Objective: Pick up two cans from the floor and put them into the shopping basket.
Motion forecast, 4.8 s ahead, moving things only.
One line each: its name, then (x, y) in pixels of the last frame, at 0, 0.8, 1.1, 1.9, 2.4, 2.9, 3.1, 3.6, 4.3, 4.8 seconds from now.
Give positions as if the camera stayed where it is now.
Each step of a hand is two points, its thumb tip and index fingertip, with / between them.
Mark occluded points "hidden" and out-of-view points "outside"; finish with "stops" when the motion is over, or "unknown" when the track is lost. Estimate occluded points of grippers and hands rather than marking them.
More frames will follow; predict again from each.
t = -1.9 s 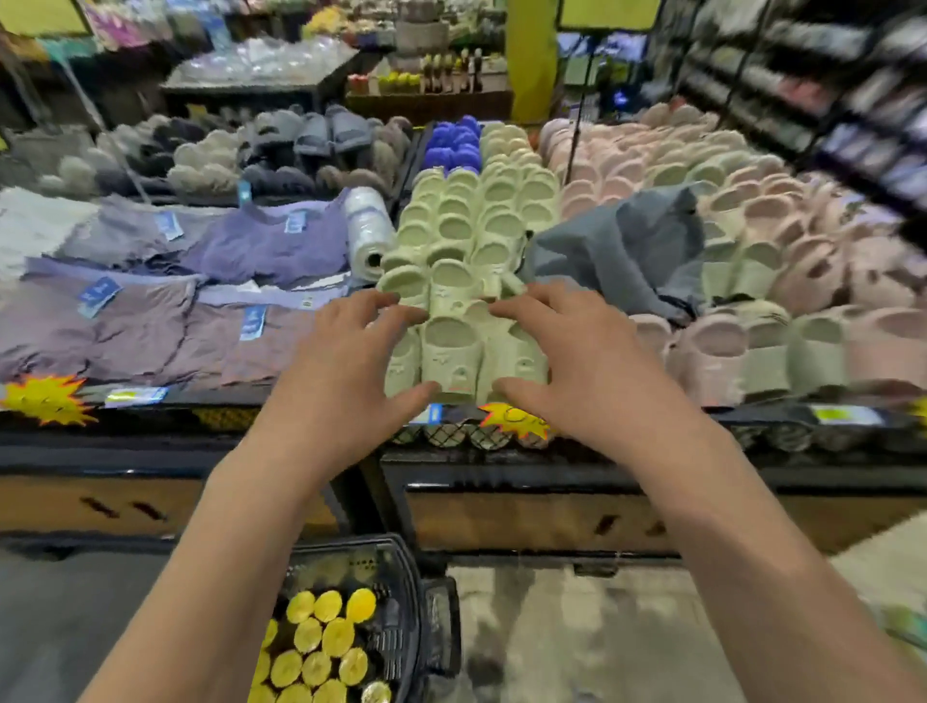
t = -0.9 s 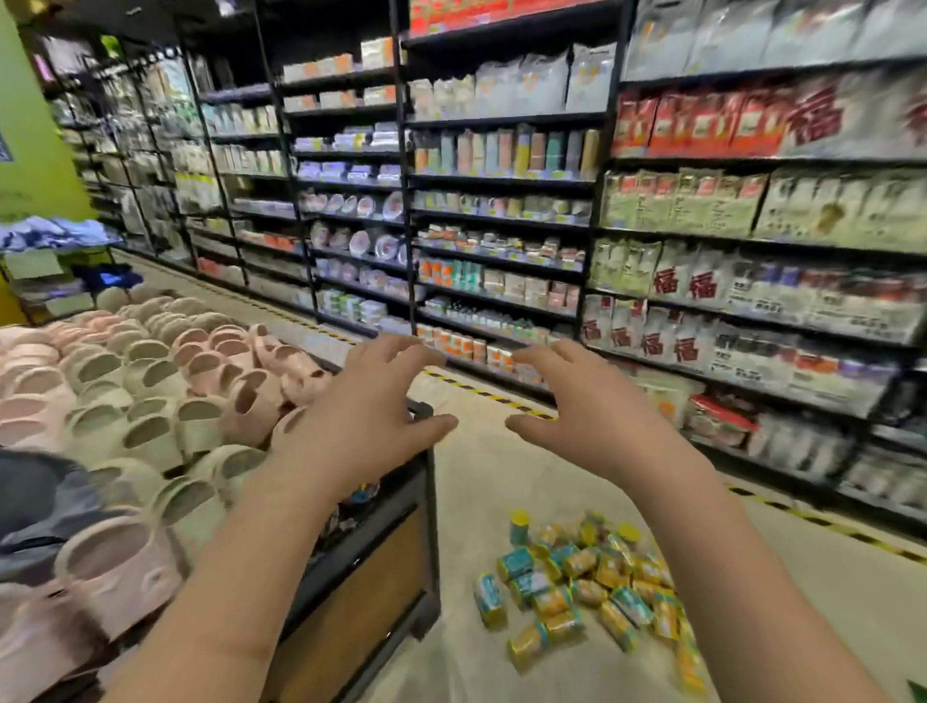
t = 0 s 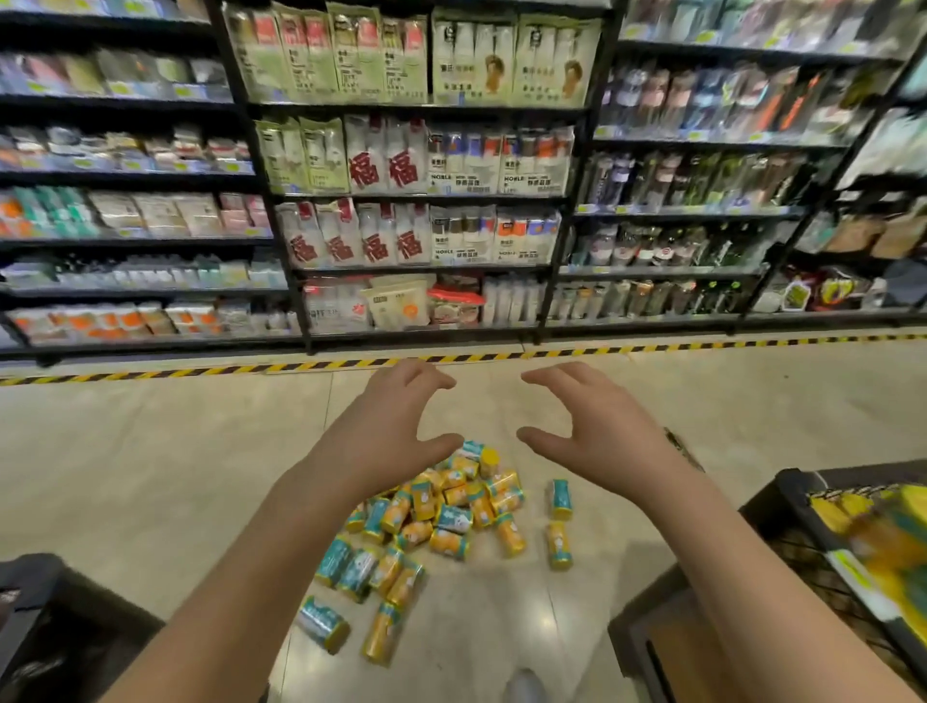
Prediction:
orange can with yellow lid: (510, 535) (510, 535) (510, 535) (510, 535) (510, 535) (521, 520) (515, 514) (520, 436) (549, 240) (538, 173)
orange can with yellow lid: (559, 545) (559, 545) (559, 545) (559, 545) (557, 542) (559, 552) (559, 549) (569, 450) (608, 264) (603, 197)
left hand: (464, 434)/(456, 374) (566, 387)/(559, 367) (557, 432)/(544, 422) (523, 539)/(515, 524) (527, 523)/(501, 532) (531, 531)/(521, 513) (521, 528)/(516, 503) (527, 451)/(523, 424) (557, 261)/(552, 220) (550, 185)/(538, 153)
right hand: (521, 430)/(524, 373) (599, 384)/(599, 360) (583, 433)/(586, 415) (553, 537)/(557, 524) (555, 541)/(559, 529) (547, 539)/(565, 541) (546, 537)/(561, 535) (558, 449)/(570, 432) (591, 266)/(614, 236) (587, 199)/(607, 164)

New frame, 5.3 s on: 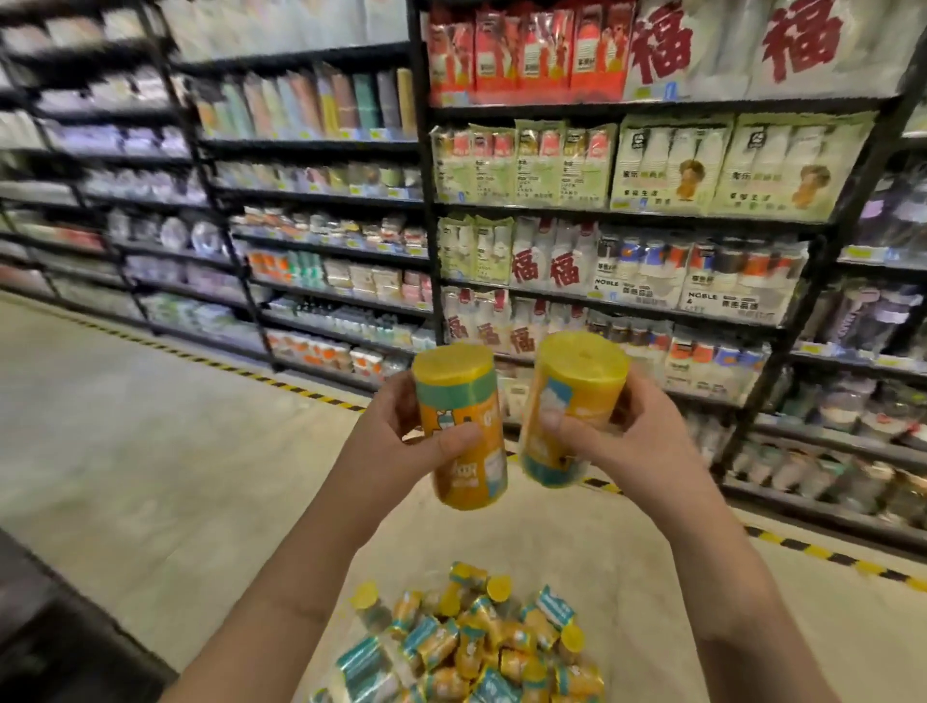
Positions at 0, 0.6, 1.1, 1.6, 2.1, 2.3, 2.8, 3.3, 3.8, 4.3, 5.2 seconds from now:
orange can with yellow lid: (461, 425) outside hidden hidden hidden hidden hidden hidden hidden hidden hidden
orange can with yellow lid: (571, 407) outside hidden hidden hidden hidden hidden hidden hidden hidden hidden
left hand: (481, 438)/(448, 378) outside unknown
right hand: (540, 422)/(570, 360) outside unknown

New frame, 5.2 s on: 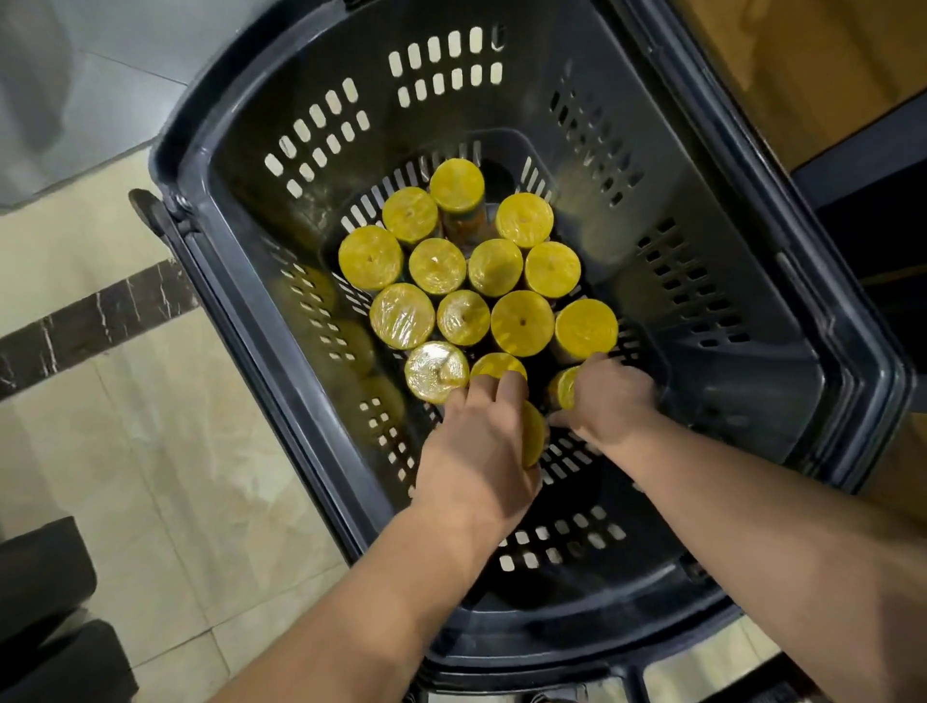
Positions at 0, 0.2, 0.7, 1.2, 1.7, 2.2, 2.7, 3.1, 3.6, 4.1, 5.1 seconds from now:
orange can with yellow lid: (527, 435) (544, 432) (556, 447) (546, 453) (537, 458) (528, 463) (528, 463) (528, 463) (528, 463) hidden hidden
orange can with yellow lid: (568, 390) (584, 386) (596, 405) (596, 405) (596, 405) (596, 405) (596, 405) (596, 405) (596, 405) hidden hidden
left hand: (544, 454)/(524, 371) (561, 447)/(543, 369) (536, 457)/(561, 399) (542, 463)/(558, 438) (514, 474)/(538, 450) (512, 498)/(538, 415) unknown
right hand: (550, 413)/(606, 363) (573, 412)/(618, 363) (637, 391)/(645, 347) (659, 369)/(678, 355) (658, 377)/(671, 354) (733, 392)/(732, 327) unknown

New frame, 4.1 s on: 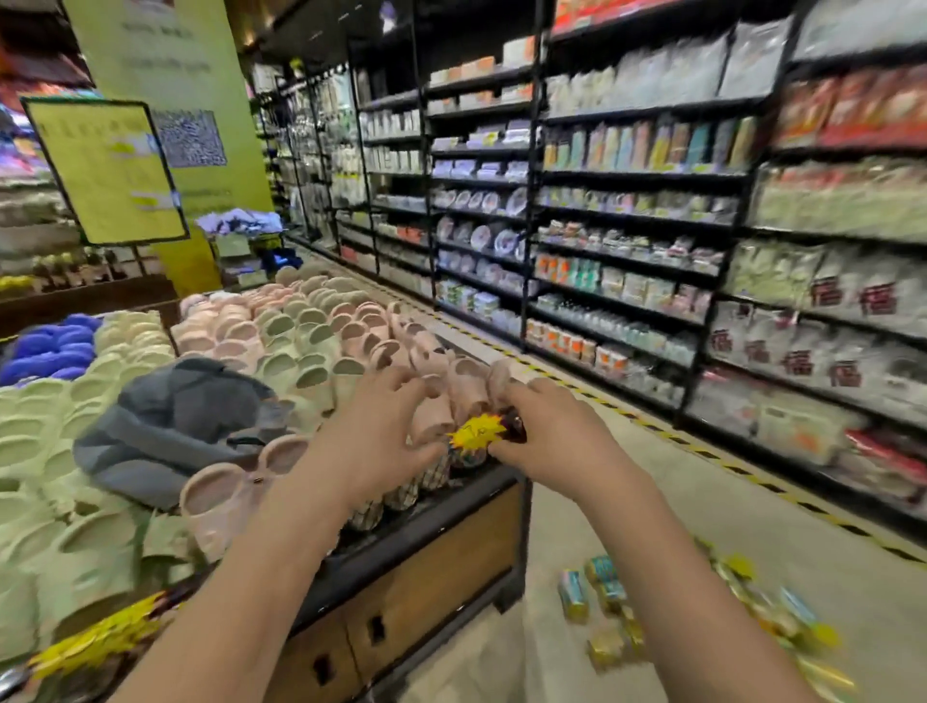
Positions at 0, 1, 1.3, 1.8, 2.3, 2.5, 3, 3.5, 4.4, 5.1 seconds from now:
wide teal can with cloud picture: hidden (739, 643) (739, 643) (739, 643) (739, 643) (739, 643) (739, 643) (745, 654) (745, 596) (819, 462)
orange can with yellow lid: hidden (779, 662) (779, 662) (779, 662) (779, 662) (779, 662) (779, 662) (779, 662) (778, 654) (889, 515)
left hand: (450, 442)/(432, 397) (729, 404)/(734, 381) (764, 421)/(773, 400) (831, 459)/(833, 441) (784, 526)/(786, 508) (770, 556)/(770, 537) (740, 621)/(745, 604) (731, 647)/(748, 636) (754, 613)/(743, 584) (826, 477)/(816, 453)
right hand: (489, 439)/(496, 389) (750, 389)/(758, 371) (806, 428)/(818, 413) (903, 484)/(907, 472) (860, 548)/(863, 548) (833, 580)/(836, 580) (797, 646)/(801, 630) (795, 652)/(800, 642) (768, 642)/(786, 637) (876, 511)/(900, 491)

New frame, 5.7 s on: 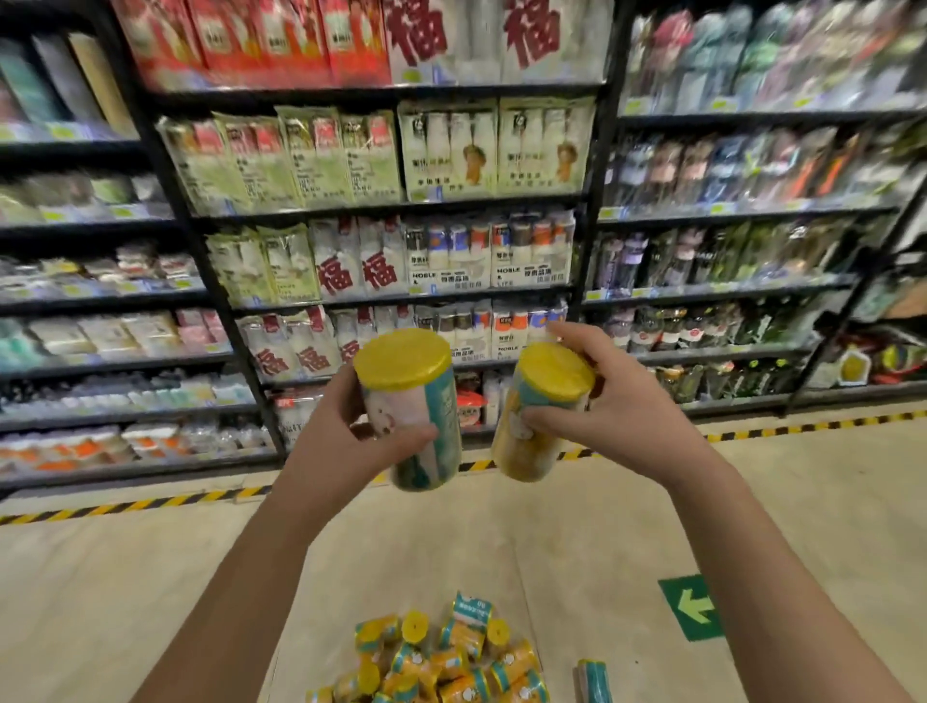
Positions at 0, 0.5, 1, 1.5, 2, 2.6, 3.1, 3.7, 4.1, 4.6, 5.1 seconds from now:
wide teal can with cloud picture: (411, 409) (335, 364) (131, 471) hidden hidden hidden hidden hidden hidden hidden hidden
orange can with yellow lid: (540, 412) (485, 366) (350, 400) hidden hidden hidden hidden hidden hidden hidden hidden
left hand: (439, 434)/(394, 356) (362, 378)/(331, 311) (136, 477)/(107, 395) unknown
right hand: (525, 416)/(544, 324) (465, 348)/(499, 250) (337, 371)/(330, 268) unknown

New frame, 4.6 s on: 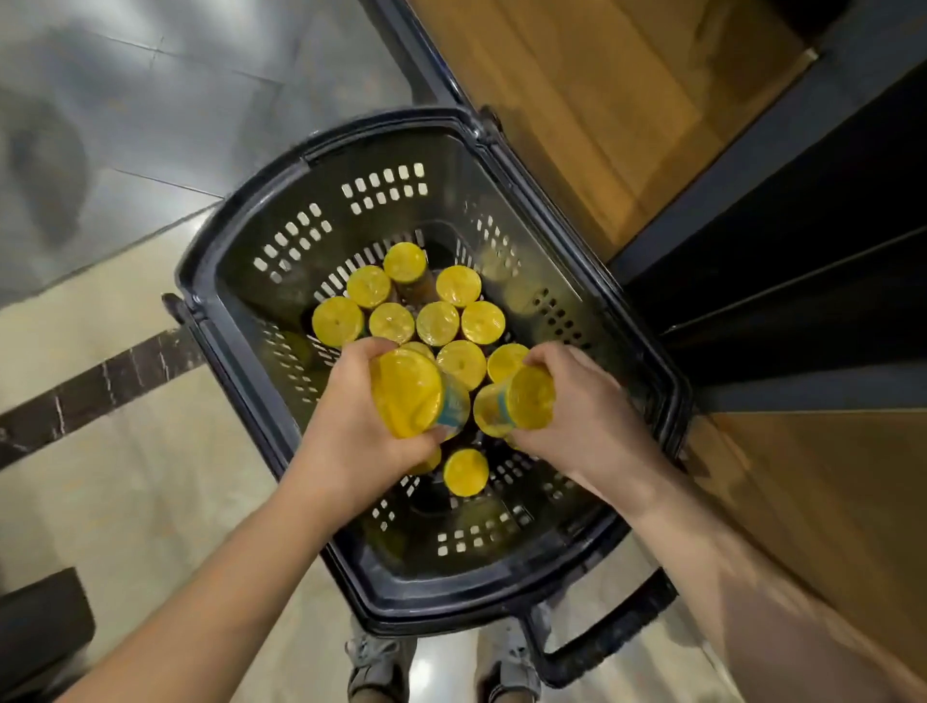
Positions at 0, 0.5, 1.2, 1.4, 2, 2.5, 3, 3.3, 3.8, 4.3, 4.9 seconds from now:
wide teal can with cloud picture: (419, 396) (402, 380) (401, 369) (398, 376) (399, 412) (399, 415) (408, 445) (428, 466) (421, 472) (421, 472) hidden
orange can with yellow lid: (516, 401) (483, 413) (484, 417) (486, 418) (482, 428) (490, 438) (480, 432) (489, 431) (489, 431) (489, 431) hidden
left hand: (452, 437)/(395, 339) (434, 417)/(383, 334) (432, 403)/(386, 326) (427, 412)/(384, 336) (426, 447)/(381, 366) (428, 449)/(384, 368) (418, 470)/(403, 392) (420, 493)/(422, 411) (446, 498)/(421, 406) unknown
right hand: (507, 433)/(521, 360) (479, 439)/(491, 382) (486, 440)/(507, 385) (485, 442)/(511, 385) (474, 445)/(512, 409) (487, 462)/(505, 414) (492, 448)/(478, 410) (490, 431)/(488, 395) (537, 400)/(536, 345) unknown

